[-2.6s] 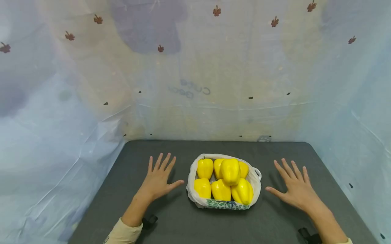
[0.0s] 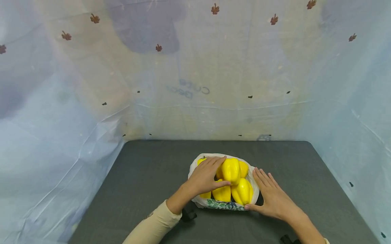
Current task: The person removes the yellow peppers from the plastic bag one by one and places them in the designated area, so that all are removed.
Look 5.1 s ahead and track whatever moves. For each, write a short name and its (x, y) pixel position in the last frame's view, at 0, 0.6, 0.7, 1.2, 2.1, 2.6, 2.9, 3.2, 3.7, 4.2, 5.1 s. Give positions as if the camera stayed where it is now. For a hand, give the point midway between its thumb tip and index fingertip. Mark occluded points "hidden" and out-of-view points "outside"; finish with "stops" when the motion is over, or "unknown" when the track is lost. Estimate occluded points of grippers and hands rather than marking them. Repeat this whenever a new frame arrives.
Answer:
yellow bell pepper: (230, 171) (229, 169) (228, 168) (221, 163) (205, 154) (194, 152) (189, 153) (183, 155) (180, 160) (180, 163) (181, 164)
left hand: (226, 170) (225, 170) (224, 169) (216, 164) (199, 156) (189, 154) (183, 155) (178, 156) (175, 161) (176, 163) (176, 165)

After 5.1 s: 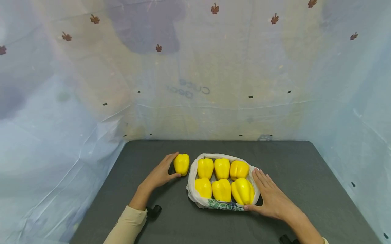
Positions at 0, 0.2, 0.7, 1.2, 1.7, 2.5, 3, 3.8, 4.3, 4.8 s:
yellow bell pepper: (222, 190) (222, 190) (222, 190) (222, 190) (222, 190) (222, 190) (222, 191) (221, 191) (221, 188) (217, 180)
left hand: (176, 165) (177, 165) (179, 164) (188, 167) (200, 173) (219, 187) (220, 192) (219, 192) (218, 189) (214, 181)

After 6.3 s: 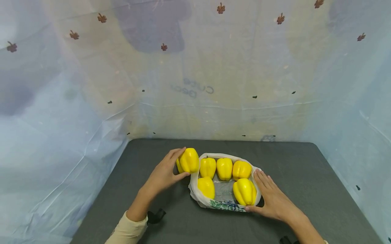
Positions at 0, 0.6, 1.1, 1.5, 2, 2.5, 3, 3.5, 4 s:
yellow bell pepper: (189, 161) (177, 159) (171, 159) (168, 159) (168, 161) (167, 163) stops
left hand: (184, 163) (172, 160) (167, 160) (164, 160) unknown

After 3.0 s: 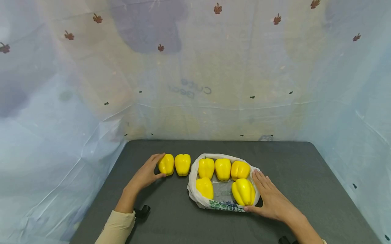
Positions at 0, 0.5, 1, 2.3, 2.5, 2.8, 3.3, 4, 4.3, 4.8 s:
left hand: (162, 166) (162, 166) (165, 165) (200, 180) (203, 182) (205, 184) (203, 187) stops

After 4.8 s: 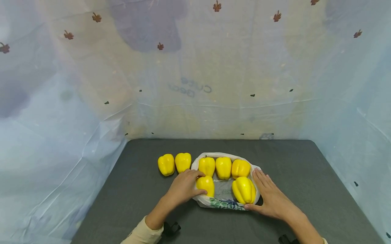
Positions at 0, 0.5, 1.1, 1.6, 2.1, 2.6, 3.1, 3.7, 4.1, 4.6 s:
yellow bell pepper: (205, 186) (207, 185) (203, 177) (196, 170) (186, 165) (172, 162) (162, 160) (150, 163) (148, 165) (148, 168)
left hand: (204, 186) (206, 183) (201, 174) (193, 169) (182, 165) (167, 161) (157, 159) (145, 161) stops

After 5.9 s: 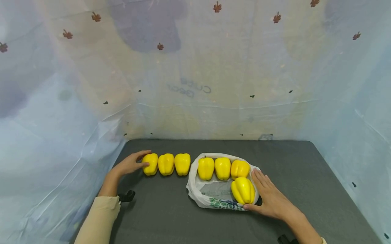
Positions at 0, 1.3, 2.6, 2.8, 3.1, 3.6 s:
left hand: (148, 158) (175, 158) (223, 181) (228, 185) (236, 189) (241, 190)

